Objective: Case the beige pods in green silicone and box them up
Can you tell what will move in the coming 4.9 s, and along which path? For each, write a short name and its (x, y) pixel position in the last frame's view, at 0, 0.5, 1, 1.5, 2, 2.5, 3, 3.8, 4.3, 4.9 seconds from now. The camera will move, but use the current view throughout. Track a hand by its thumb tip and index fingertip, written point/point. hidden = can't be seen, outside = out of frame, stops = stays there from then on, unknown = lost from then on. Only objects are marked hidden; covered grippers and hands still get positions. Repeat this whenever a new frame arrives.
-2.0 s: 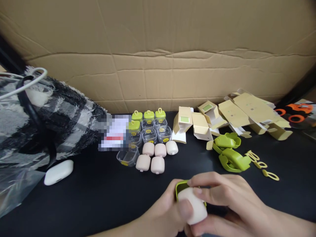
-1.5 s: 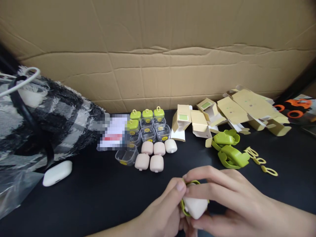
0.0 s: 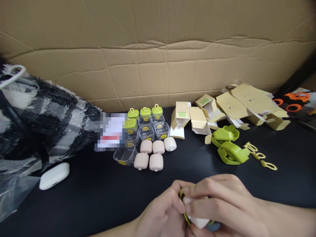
beige pod: (198, 217) (189, 202) (187, 186) (189, 184) (204, 182) (191, 191) (193, 192) (195, 201) (182, 195) (189, 200)
green silicone cover with loop: (186, 209) (181, 205) (177, 194) (179, 195) (186, 186) (179, 178) (181, 185) (183, 193) (190, 191) (186, 190)
yellow silicone loop: hidden hidden (206, 186) (211, 180) (229, 176) (225, 180) (220, 185) hidden hidden hidden
left hand: (186, 207)/(191, 199) (177, 195)/(189, 192) (177, 182)/(188, 183) (179, 186)/(187, 185) (181, 183)/(188, 170) (180, 178)/(195, 172) (183, 184)/(192, 184) (187, 192)/(184, 192) (183, 172)/(186, 179) (219, 210)/(198, 195)
right hand: (195, 225)/(189, 216) (195, 218)/(195, 222) (188, 206)/(184, 174) (190, 208)/(175, 178) (202, 209)/(196, 170) (194, 208)/(183, 183) (198, 203)/(183, 185) (193, 205)/(182, 201) (200, 195)/(186, 180) (210, 205)/(208, 214)

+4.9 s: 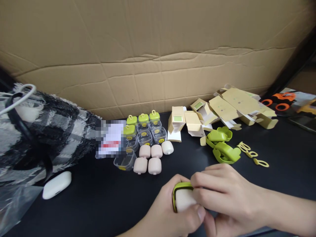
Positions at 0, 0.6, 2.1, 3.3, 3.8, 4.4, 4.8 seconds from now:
beige pod: (185, 200) (184, 197) (155, 138) hidden hidden hidden hidden
green silicone cover with loop: (182, 191) (180, 187) (164, 134) (140, 124) (140, 122) (141, 127) (142, 125)
left hand: (209, 206)/(194, 195) (210, 212)/(192, 191) (181, 190)/(187, 188) (183, 192)/(187, 191) (184, 194)/(188, 192) (185, 194)/(188, 192) (186, 195)/(186, 195)
right hand: (204, 203)/(203, 211) (198, 205)/(201, 203) (166, 146)/(161, 126) (140, 125)/(139, 119) (140, 125)/(139, 118) (142, 126)/(141, 121) (155, 118)/(157, 116)

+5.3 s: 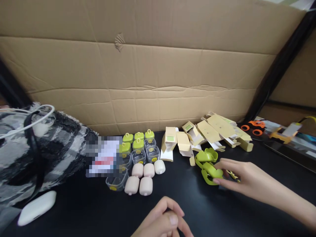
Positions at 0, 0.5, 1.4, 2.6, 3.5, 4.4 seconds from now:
green silicone cover: (213, 171) (178, 216) (179, 200) (181, 203) (183, 203) (185, 208)
yellow silicone loop: (233, 175) (218, 177) (187, 180) hidden (183, 205) hidden
left hand: (178, 212)/(179, 217) (165, 189)/(187, 196) (175, 193)/(182, 200) (182, 206)/(184, 206) (184, 212)/(185, 191) (188, 227)/(185, 197)
right hand: (216, 180)/(216, 176) (194, 214)/(184, 217) (188, 183)/(188, 181) (189, 205)/(180, 205) (182, 210)/(176, 191) (186, 207)/(177, 185)

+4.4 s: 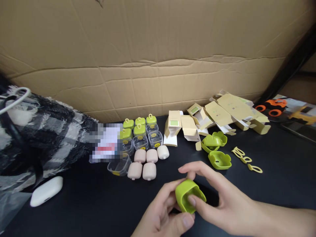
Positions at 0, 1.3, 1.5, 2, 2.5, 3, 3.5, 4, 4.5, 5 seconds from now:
green silicone cover: (190, 196) (181, 196) (180, 194) (175, 200) (174, 198) (178, 204) (175, 204) (187, 210) (191, 212) (188, 209)
off-white pod: (163, 152) (171, 155) (175, 157) (177, 186) (176, 188) (178, 194) (182, 188) (187, 204) stops
left hand: (194, 216)/(190, 184) (174, 193)/(183, 189) (176, 193)/(183, 187) (167, 183)/(186, 195) (168, 186)/(187, 191) (168, 188)/(180, 183) (171, 191)/(185, 189) (179, 206)/(182, 195) (179, 209)/(179, 192) (178, 211)/(181, 193)
right hand: (191, 192)/(181, 173) (173, 163)/(165, 152) (173, 164)/(171, 156) (187, 195)/(167, 178) (184, 195)/(167, 187) (178, 215)/(166, 191) (179, 211)/(174, 183) (184, 205)/(178, 204) (183, 211)/(177, 208) (185, 211)/(177, 207)

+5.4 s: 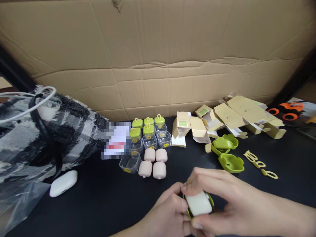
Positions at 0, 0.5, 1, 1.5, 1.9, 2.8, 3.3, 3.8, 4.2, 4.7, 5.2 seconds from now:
green silicone cover: (198, 208) (199, 213) (191, 197) (189, 198) (188, 200) (190, 202) (196, 191) (160, 120) (159, 123) (160, 126) (159, 126)
off-white pod: (199, 203) (196, 207) (187, 206) (188, 205) (188, 204) (190, 204) (184, 192) (158, 127) hidden hidden hidden
yellow silicone loop: hidden hidden hidden hidden hidden hidden (204, 186) (163, 114) (158, 118) (159, 121) hidden
left hand: (187, 204)/(192, 197) (189, 196)/(194, 190) (190, 190)/(192, 195) (200, 201)/(196, 201) (198, 196)/(193, 198) (204, 204)/(198, 206) (172, 174)/(203, 201) (180, 182)/(195, 192) (175, 180)/(196, 197) (182, 186)/(196, 196) (182, 186)/(197, 197)
right hand: (195, 221)/(187, 205) (198, 232)/(180, 199) (205, 206)/(195, 209) (207, 207)/(205, 215) (210, 209)/(204, 209) (209, 217)/(209, 213) (196, 213)/(183, 175) (161, 124)/(157, 115) (158, 127)/(156, 122) (158, 131)/(156, 126) (158, 129)/(156, 124)

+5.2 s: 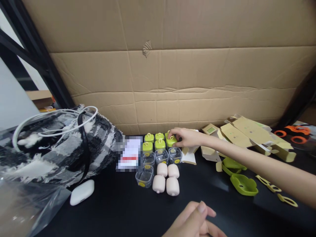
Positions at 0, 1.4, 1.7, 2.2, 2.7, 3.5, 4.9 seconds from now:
green silicone cover: (244, 185) (244, 185) (244, 185) (244, 185) (239, 187) (214, 215) (216, 221)
yellow silicone loop: (263, 180) (263, 180) (268, 178) (274, 171) (255, 175) (228, 182) hidden
left hand: (201, 198)/(214, 216) (213, 214)/outside (217, 216)/outside (216, 216)/(216, 236) (207, 203)/(219, 219) (204, 199)/(223, 209) (204, 209)/(215, 216)
right hand: (170, 143)/(168, 139) (265, 179)/(256, 174) (263, 179)/(260, 177) (264, 163)/(255, 156) (248, 201)/(243, 203) (222, 177)/(211, 170) unknown

